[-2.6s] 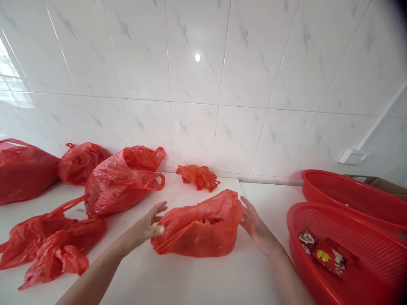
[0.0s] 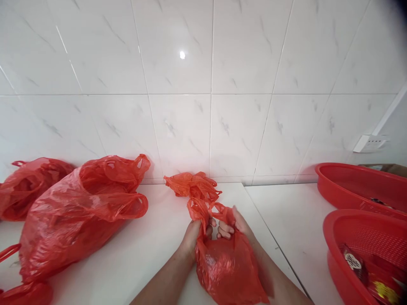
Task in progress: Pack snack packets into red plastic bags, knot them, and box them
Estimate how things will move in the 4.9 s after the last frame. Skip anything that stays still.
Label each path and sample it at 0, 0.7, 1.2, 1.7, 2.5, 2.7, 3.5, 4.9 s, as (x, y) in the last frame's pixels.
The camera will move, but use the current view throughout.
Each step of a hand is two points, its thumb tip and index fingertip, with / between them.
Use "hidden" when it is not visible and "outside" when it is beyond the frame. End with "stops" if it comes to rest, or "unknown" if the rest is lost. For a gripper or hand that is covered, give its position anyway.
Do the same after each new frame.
filled red plastic bag: (227, 261) (229, 270) (231, 264) (230, 259) (233, 255) (233, 253) (225, 233) (222, 234)
right hand: (230, 207)/(230, 230) (217, 215)/(215, 220) (219, 210)/(217, 213) unknown

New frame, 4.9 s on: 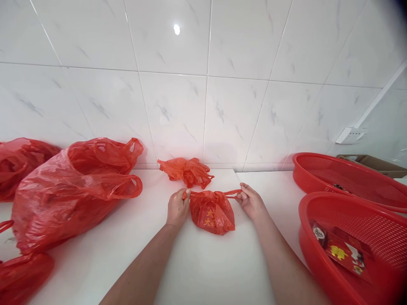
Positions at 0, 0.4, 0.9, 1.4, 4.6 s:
filled red plastic bag: (212, 212) (221, 216) (215, 232) outside hidden
left hand: (190, 190)/(189, 202) (222, 223)/(216, 191) (213, 230)/(207, 214) outside/(125, 277) outside
right hand: (240, 186)/(241, 185) (222, 194)/(220, 191) (222, 195)/(220, 194) (222, 198)/(220, 196) (220, 201)/(216, 199)

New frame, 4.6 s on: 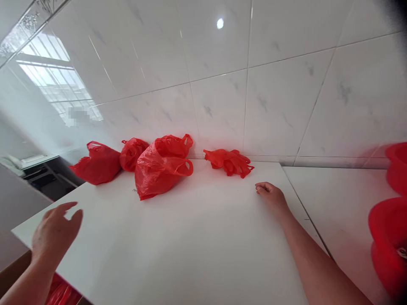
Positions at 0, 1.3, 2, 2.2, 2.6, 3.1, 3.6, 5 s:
thin orange-red plastic bag: (232, 163) (247, 140) (269, 188) (266, 189) (250, 173) (260, 185) (258, 182) (261, 189)
left hand: (80, 211)/(80, 205) (248, 169)/(245, 172) (261, 187)/(256, 186) (259, 187)/(253, 189) (236, 175)/(235, 176) (251, 185)/(246, 187) (250, 185)/(241, 175) (229, 193)/(223, 193)
right hand: (259, 188)/(256, 187) (260, 181)/(257, 186) (255, 184)/(256, 187) (259, 179)/(255, 181) (282, 190)/(279, 196) (253, 197)/(259, 190) (279, 193)/(280, 194) unknown

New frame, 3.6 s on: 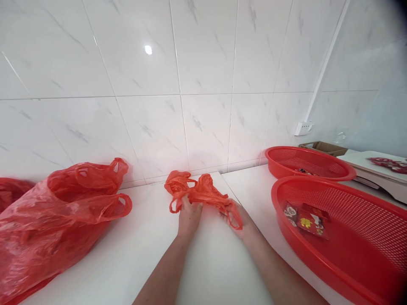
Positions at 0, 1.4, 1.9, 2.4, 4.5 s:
thin orange-red plastic bag: (207, 197) (212, 203) (198, 230) (199, 236) (204, 235)
left hand: (201, 203)/(191, 194) (182, 221)/(176, 224) unknown

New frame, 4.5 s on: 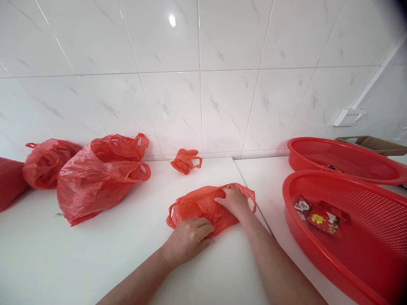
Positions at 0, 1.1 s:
right hand: (216, 198)/(220, 194) (233, 183)/(225, 183)

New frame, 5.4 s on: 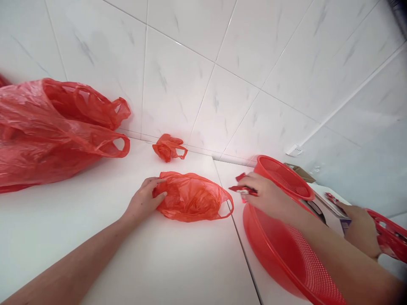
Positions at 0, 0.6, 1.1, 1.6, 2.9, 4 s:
left hand: (164, 191)/(165, 182) (158, 188)/(158, 174) (160, 187)/(158, 171) (173, 195)/(172, 175) (170, 194)/(167, 178) (162, 195)/(168, 195)

